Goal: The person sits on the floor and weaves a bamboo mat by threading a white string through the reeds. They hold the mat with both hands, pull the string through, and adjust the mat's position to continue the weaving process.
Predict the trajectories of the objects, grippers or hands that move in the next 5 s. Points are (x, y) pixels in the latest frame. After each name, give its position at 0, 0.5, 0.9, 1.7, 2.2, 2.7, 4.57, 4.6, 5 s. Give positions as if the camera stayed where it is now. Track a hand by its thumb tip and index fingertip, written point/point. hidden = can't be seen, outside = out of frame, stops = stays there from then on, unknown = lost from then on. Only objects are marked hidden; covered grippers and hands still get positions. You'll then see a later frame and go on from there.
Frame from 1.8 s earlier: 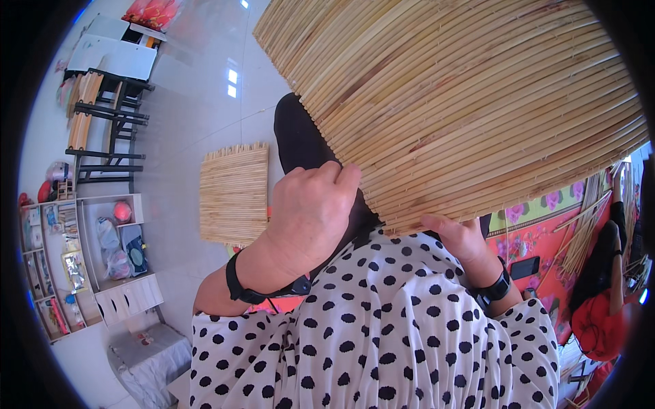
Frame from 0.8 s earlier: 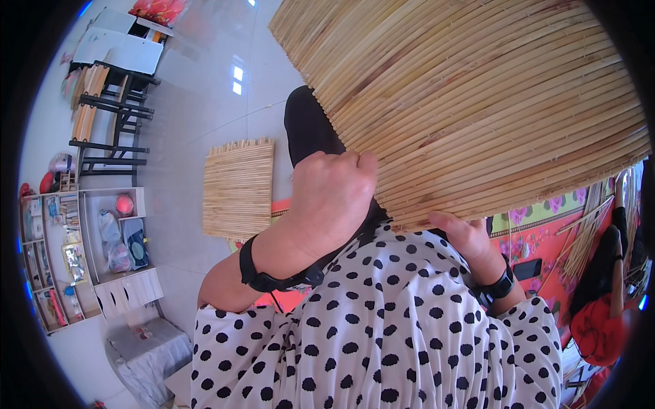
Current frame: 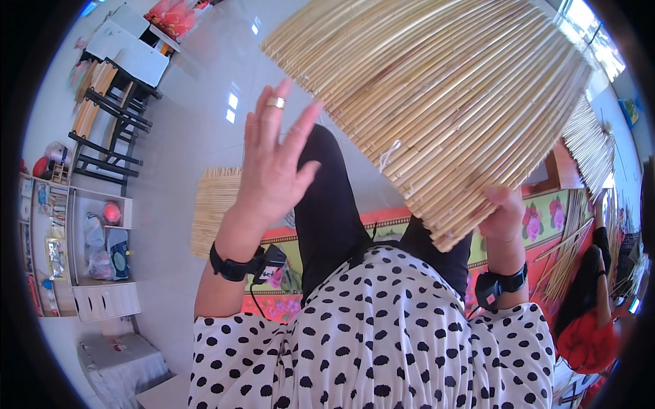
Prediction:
bamboo reed mat: (440, 97) (431, 106) (391, 82) (390, 100) (435, 113) (420, 118) (419, 118) (419, 119) (414, 116)
white string with needle: (389, 155) (389, 155) (389, 155) (389, 155) (389, 155) (413, 80) (321, 142) (322, 148) (295, 145)
left hand: (309, 154)/(322, 102) (362, 135)/(364, 114) (351, 130)/(341, 116) (379, 151)/(369, 134) (413, 146)/(416, 121) (410, 98)/(407, 97) (318, 128)/(326, 113) (319, 132)/(326, 115) (308, 133)/(316, 121)
right hand: (486, 190)/(473, 149) (510, 109)/(455, 97) (381, 167)/(377, 108) (363, 176)/(388, 127) (433, 134)/(450, 115) (422, 139)/(437, 115) (444, 111)/(456, 124) (445, 109)/(457, 123) (446, 92)/(456, 108)

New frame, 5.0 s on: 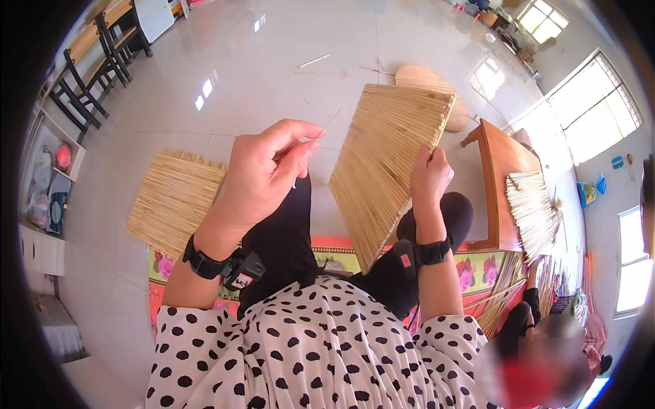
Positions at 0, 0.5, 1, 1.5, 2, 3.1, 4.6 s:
bamboo reed mat: (387, 158) (369, 148) (366, 135) (362, 131) (362, 131) (368, 135) (356, 126)
white string with needle: (305, 151) (358, 153) (372, 161) (371, 154) (373, 151) (375, 149) hidden
left hand: (310, 145)/(319, 136) (340, 157)/(347, 149) (348, 163)/(357, 154) (344, 163)/(353, 151) (343, 162)/(351, 151) (350, 159)/(355, 150) (401, 79)/(400, 79)
right hand: (422, 145)/(426, 161) (406, 161)/(413, 175) (404, 158)/(408, 160) (400, 154)/(407, 151) (399, 155)/(405, 152) (413, 152)/(417, 157) (417, 152)/(416, 147)

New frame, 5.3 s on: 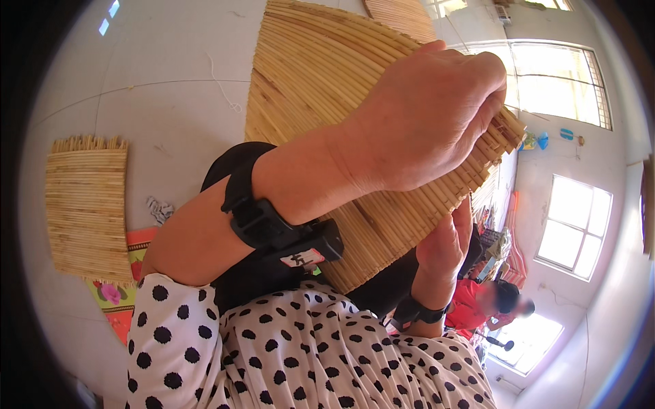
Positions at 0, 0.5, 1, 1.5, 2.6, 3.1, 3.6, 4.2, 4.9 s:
bamboo reed mat: (353, 112) (352, 115) (365, 175) (373, 123) (368, 112) (372, 126) (227, 202) (186, 224) (179, 224)
left hand: (495, 106)/(485, 101) (499, 119)/(491, 115) (479, 76)/(462, 71) (364, 163)/(374, 155) (369, 182)/(374, 175) (355, 186)/(368, 180) (208, 268)/(213, 244) (177, 309)/(146, 271) (177, 326)/(149, 295)
right hand: (447, 217)/(448, 161) (444, 217)/(452, 167) (421, 190)/(429, 162) (430, 184)/(436, 164) (425, 186)/(426, 168) (407, 202)/(411, 177) (294, 314)/(302, 242) (282, 349)/(260, 284) unknown

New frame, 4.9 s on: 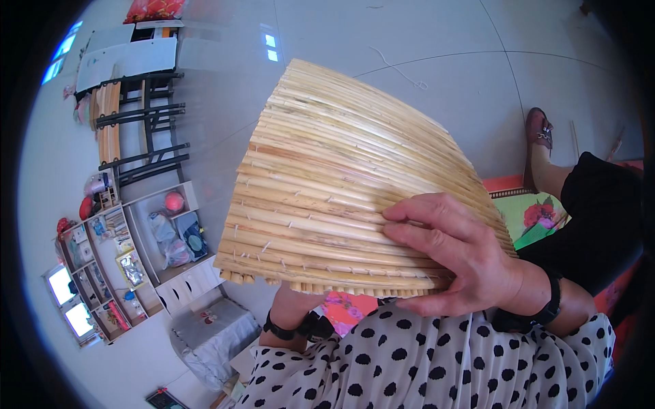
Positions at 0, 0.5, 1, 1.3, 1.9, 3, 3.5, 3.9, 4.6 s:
bamboo reed mat: (353, 184) (353, 183) (356, 183) (340, 178) (423, 124) (427, 90) (459, 102) (485, 125) (520, 102)
white string with needle: hidden hidden hidden hidden hidden hidden (467, 107) (467, 107) (524, 87)
left hand: (334, 264)/(315, 234) (334, 270)/(319, 241) (343, 267)/(332, 240) (362, 247)/(357, 217) (413, 162)/(412, 156) (450, 145)/(428, 115) (306, 67)/(164, 20) (398, 141)/(393, 74) (493, 135)/(478, 115)

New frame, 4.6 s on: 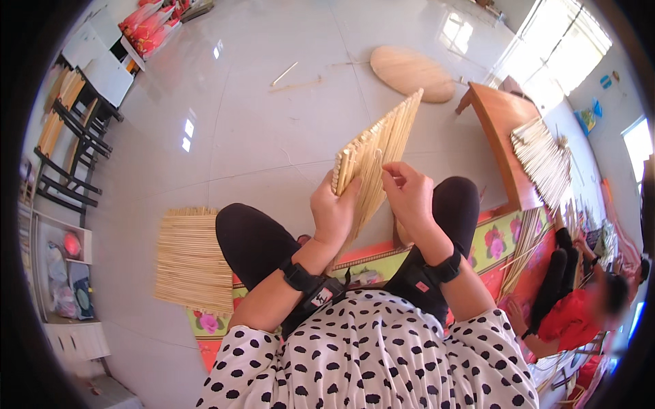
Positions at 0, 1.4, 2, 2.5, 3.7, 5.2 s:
bamboo reed mat: (374, 158) (371, 163) (373, 163) (377, 162) (426, 200) (425, 222)
white string with needle: (381, 158) (372, 152) (362, 169) (365, 172) hidden hidden
left hand: (358, 177)/(350, 171) (344, 197)/(337, 187) (349, 201)/(341, 192) (351, 205)/(343, 194) (419, 269)/(428, 230) (423, 284)/(441, 264)
right hand: (385, 172)/(385, 167) (371, 173)/(378, 165) (366, 176)/(368, 176) (372, 174)/(376, 175) (450, 202)/(449, 226) (451, 253)/(448, 252)

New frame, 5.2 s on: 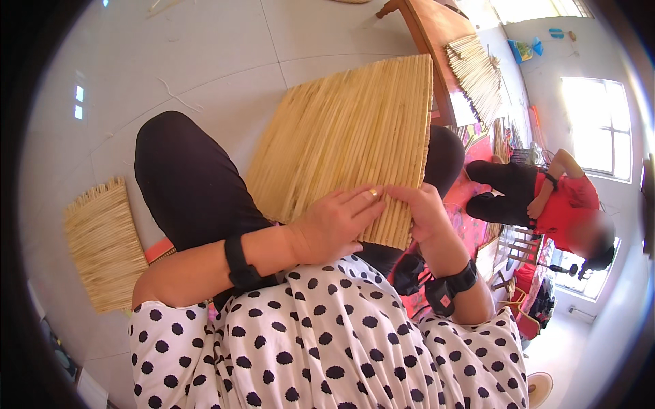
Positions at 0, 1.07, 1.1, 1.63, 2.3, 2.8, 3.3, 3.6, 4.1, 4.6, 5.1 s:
bamboo reed mat: (353, 148) (294, 117) (285, 114) (243, 130) (245, 126) (242, 125) (233, 126) (231, 134) (207, 160) (203, 158) (188, 158)
white string with needle: hidden hidden hidden (257, 185) (230, 150) (276, 175) (190, 191) (185, 210) (172, 178) (147, 222) (132, 257)
left hand: (363, 229)/(382, 204) (295, 187)/(285, 185) (286, 187)/(277, 185) (222, 211)/(218, 206) (241, 150)/(241, 151) (258, 153)/(265, 160) (143, 175)/(153, 179) (147, 209)/(152, 210) (139, 193)/(138, 180) (87, 216)/(93, 209) (83, 234)/(95, 237)
right hand: (390, 186)/(384, 182) (333, 201)/(341, 201) (331, 200)/(338, 200) (294, 183)/(305, 178) (297, 182)/(306, 183) (301, 192)/(309, 187) (292, 197)/(301, 188) (302, 259)/(280, 180) (310, 297)/(246, 209) (306, 289)/(240, 199) (289, 290)/(220, 213)

